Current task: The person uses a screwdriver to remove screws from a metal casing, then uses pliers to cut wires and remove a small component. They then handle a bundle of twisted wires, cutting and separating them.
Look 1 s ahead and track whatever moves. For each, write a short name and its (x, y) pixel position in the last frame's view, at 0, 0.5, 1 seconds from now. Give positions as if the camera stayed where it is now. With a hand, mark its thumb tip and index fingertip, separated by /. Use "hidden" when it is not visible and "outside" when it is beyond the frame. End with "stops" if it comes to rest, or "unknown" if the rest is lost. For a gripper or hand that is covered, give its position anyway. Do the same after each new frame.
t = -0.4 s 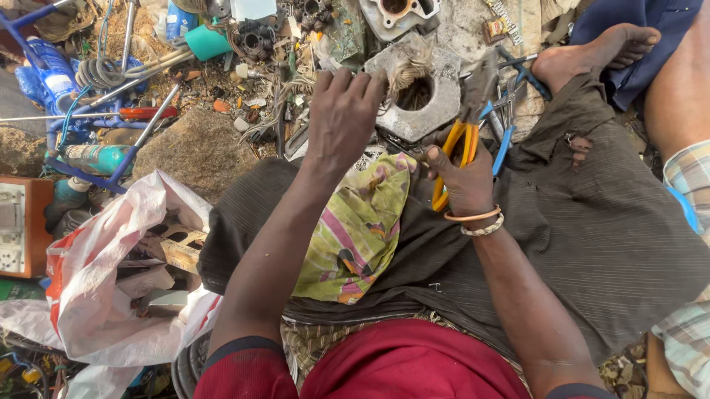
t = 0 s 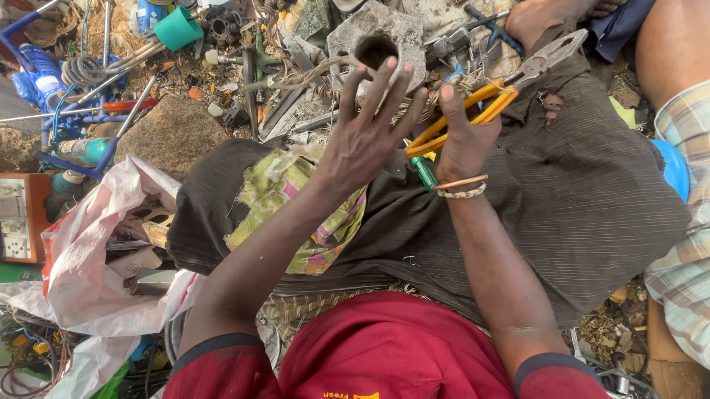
yellow-handled pliers: (505, 89) (563, 80) (551, 87)
bundle of twisted wires: (427, 98) (461, 92) (451, 131)
left hand: (391, 134)/(407, 108) (233, 101)/(215, 86) (404, 187)/(409, 133)
right hand: (447, 90)/(467, 79) (515, 79)/(521, 61) (471, 130)/(498, 80)

